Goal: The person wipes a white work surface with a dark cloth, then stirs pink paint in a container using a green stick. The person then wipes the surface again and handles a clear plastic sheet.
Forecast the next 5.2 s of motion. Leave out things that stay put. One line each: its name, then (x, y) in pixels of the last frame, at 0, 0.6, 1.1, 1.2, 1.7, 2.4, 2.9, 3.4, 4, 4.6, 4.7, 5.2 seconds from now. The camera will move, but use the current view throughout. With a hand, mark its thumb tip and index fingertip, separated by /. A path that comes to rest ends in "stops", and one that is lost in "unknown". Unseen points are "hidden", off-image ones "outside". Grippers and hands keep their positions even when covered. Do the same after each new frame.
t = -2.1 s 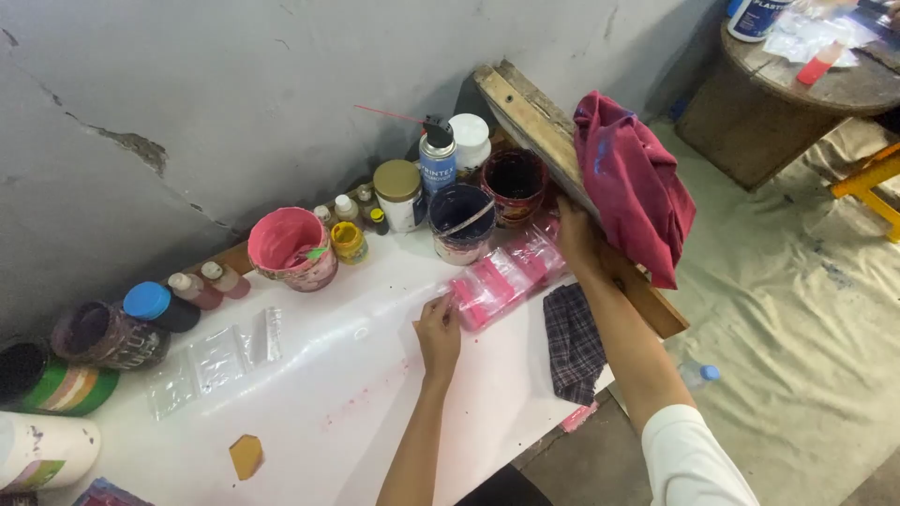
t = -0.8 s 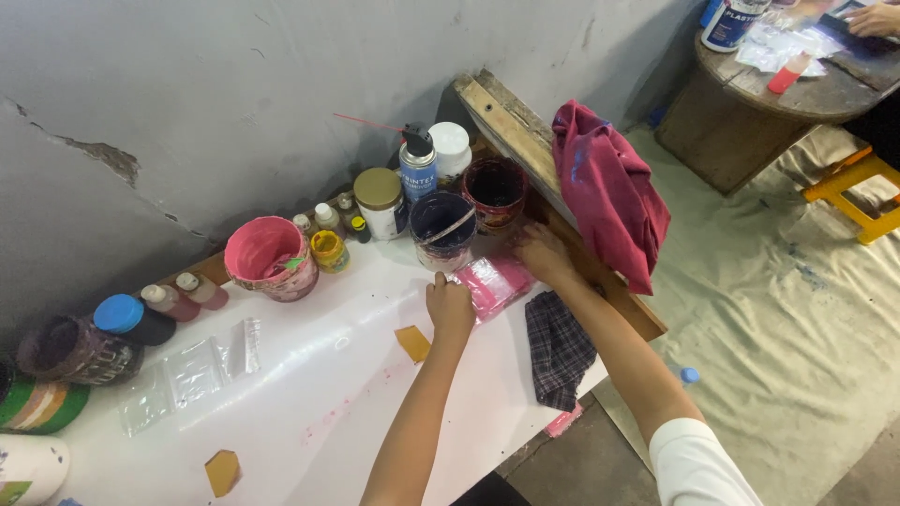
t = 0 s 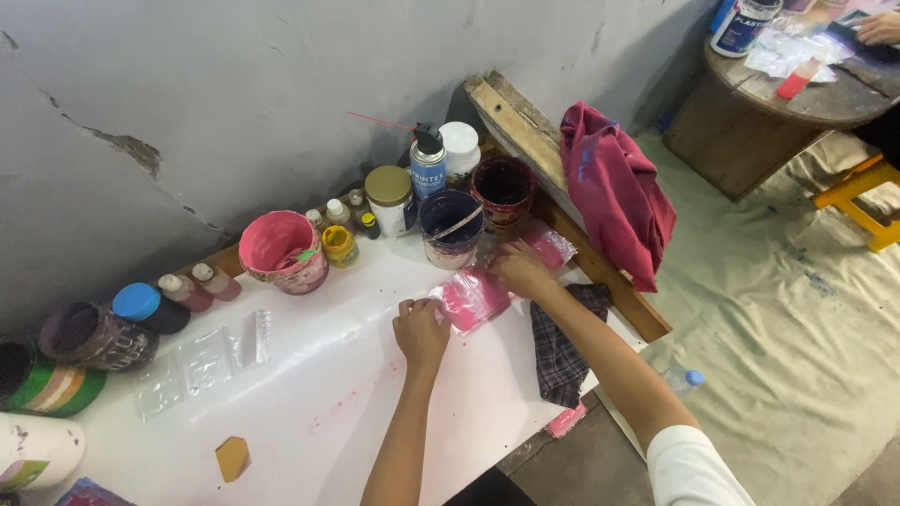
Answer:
dark plaid cloth: (565, 344) (565, 344) (565, 344) (565, 344) (560, 336) (422, 411) (458, 420) (487, 401) (485, 400) (400, 383) (392, 391) (421, 413)
left hand: (445, 319)/(441, 308) (444, 318)/(439, 307) (445, 317)/(442, 308) (445, 318)/(439, 306) (425, 348)/(416, 337) (340, 431)/(340, 422) (319, 437)/(320, 429) (320, 438)/(321, 429) (317, 437)/(319, 428) (317, 440)/(317, 430) (313, 440)/(315, 431) (290, 454)/(293, 442)
right hand: (500, 282)/(489, 274) (543, 234)/(535, 229) (551, 249)/(544, 235) (553, 251)/(547, 235) (537, 319)/(565, 301) (393, 409)/(413, 366) (426, 410)/(433, 395) (453, 367)/(473, 338) (450, 366)/(475, 334) (349, 374)/(360, 331) (339, 384)/(353, 339) (372, 399)/(386, 353)

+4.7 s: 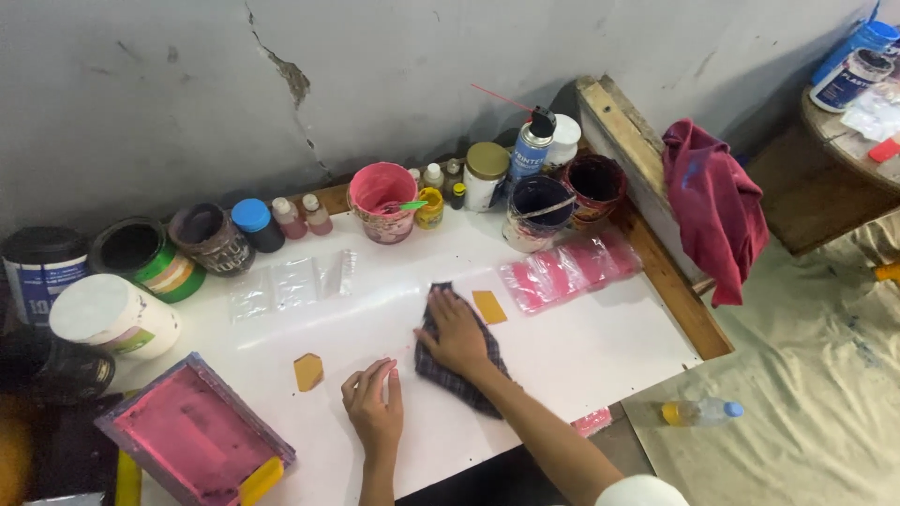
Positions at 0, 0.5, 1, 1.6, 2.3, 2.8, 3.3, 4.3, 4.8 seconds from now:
dark plaid cloth: (458, 349) (485, 374) (416, 400) (402, 354) (421, 342) (458, 361) (409, 393) (459, 386) (474, 310)
left hand: (391, 371)/(394, 363) (371, 378)/(375, 368) (357, 381)/(361, 372) (362, 379)/(364, 370) (362, 379)/(367, 371) (356, 380)/(360, 371) (345, 383)/(349, 373) (353, 380)/(357, 372) (356, 380)/(358, 372)
right hand: (416, 329)/(431, 293) (443, 350)/(460, 313) (366, 396)/(359, 367) (369, 318)/(400, 291) (393, 307)/(414, 281) (414, 346)/(410, 321) (359, 395)/(351, 362) (413, 382)/(404, 347) (441, 281)/(459, 254)

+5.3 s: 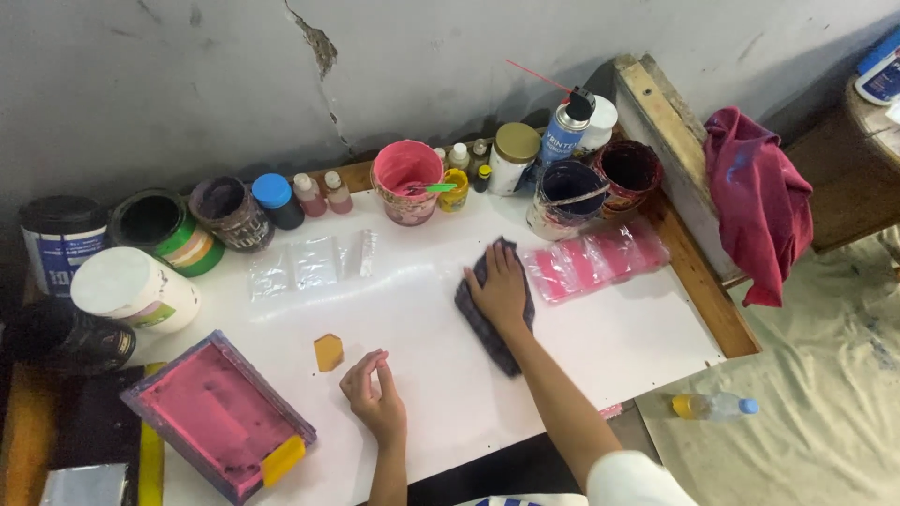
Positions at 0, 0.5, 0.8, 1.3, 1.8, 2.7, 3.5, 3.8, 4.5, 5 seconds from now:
dark plaid cloth: (495, 304) (485, 328) (483, 291) (480, 270) (486, 264) (434, 350) (430, 398) (376, 372) (410, 350) (426, 358)
left hand: (380, 363)/(384, 353) (379, 363)/(384, 354) (378, 363)/(384, 354) (385, 359)/(388, 351) (389, 357)/(391, 349) (382, 363)/(388, 355) (392, 399)/(389, 390) (384, 398)/(383, 391) (375, 399)/(375, 394) (373, 396)/(370, 390)
right hand: (467, 270)/(492, 245) (450, 299)/(450, 277) (467, 250)/(479, 232) (465, 229)/(478, 213) (468, 227)/(473, 209) (389, 344)/(381, 316) (385, 422)/(363, 407) (330, 397)/(304, 377) (361, 361)/(345, 338) (396, 327)/(396, 309)

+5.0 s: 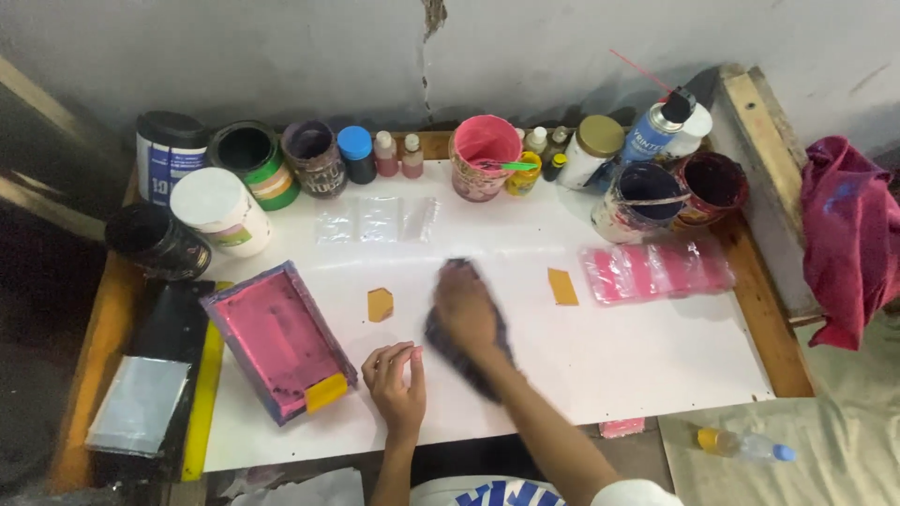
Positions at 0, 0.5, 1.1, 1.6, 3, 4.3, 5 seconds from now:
dark plaid cloth: (467, 330) (529, 265) (537, 272) (521, 316) (544, 269) (535, 252) (531, 323)
left hand: (417, 352)/(415, 347) (417, 354)/(416, 349) (426, 350)/(428, 347) (432, 329)/(418, 312) (427, 325)/(403, 302) stops
right hand: (444, 295)/(446, 278) (502, 229)/(522, 207) (511, 234)/(540, 213) (487, 283)/(513, 255) (516, 232)/(535, 211) (535, 208)/(548, 196) (503, 285)/(508, 261)

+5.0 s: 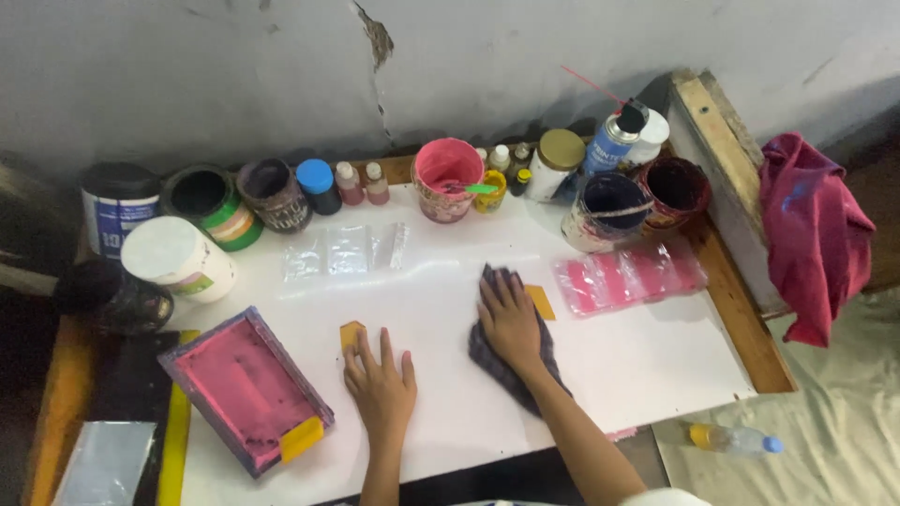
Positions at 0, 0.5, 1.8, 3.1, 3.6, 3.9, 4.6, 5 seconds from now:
dark plaid cloth: (512, 342) (507, 411) (472, 413) (553, 394) (648, 368) (651, 359) stops
left hand: (406, 355)/(384, 331) (400, 359)/(391, 338) (395, 388)/(404, 404) (410, 381)/(407, 374) (413, 382)/(410, 375) (416, 382)/(411, 375) (419, 383)/(412, 374) (416, 306)/(399, 295)
right hand: (481, 306)/(483, 280) (475, 387)/(464, 374) (444, 394)/(447, 360) (535, 353)/(580, 338) (628, 323)/(680, 327) (633, 312)/(683, 321) stops

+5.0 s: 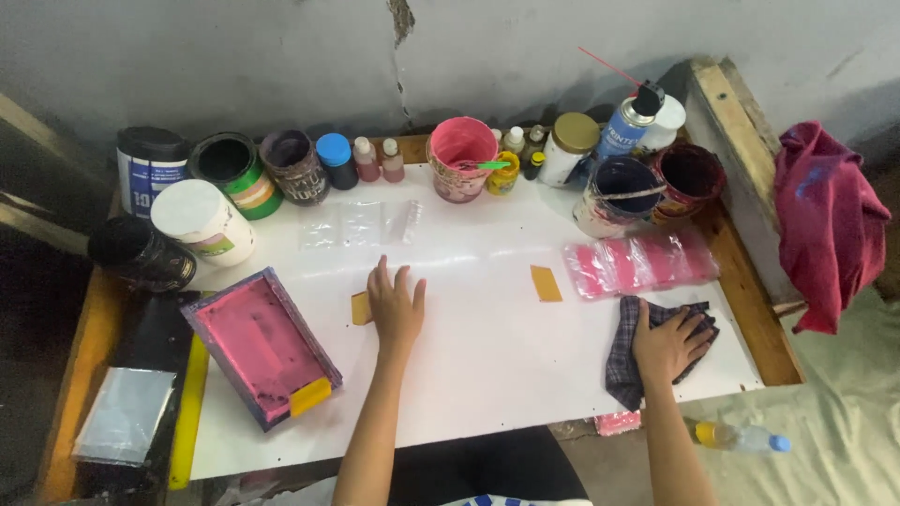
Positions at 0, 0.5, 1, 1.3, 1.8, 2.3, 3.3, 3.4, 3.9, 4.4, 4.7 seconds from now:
clear plastic sheet: (360, 225) (349, 229) (340, 227) (345, 226) (348, 225) (349, 225) (355, 226) stops
left hand: (421, 280)/(407, 269) (383, 237)/(362, 221) (384, 248)/(360, 230) (392, 254)/(372, 235) (388, 251)/(381, 237) (383, 249)/(380, 235) (399, 253)/(388, 243) (398, 254)/(388, 242) (410, 254)/(411, 241) (414, 248)/(406, 229) (407, 246)/(406, 233)
right hand: (642, 301)/(687, 312) (643, 303)/(687, 313) (565, 304)/(583, 284) (431, 287)/(429, 266) (398, 263)/(388, 249) (391, 259)/(395, 238) (414, 247)/(414, 224) (418, 245)/(422, 224) (423, 235)/(425, 217) (423, 238)/(422, 222) (413, 239)/(410, 231)

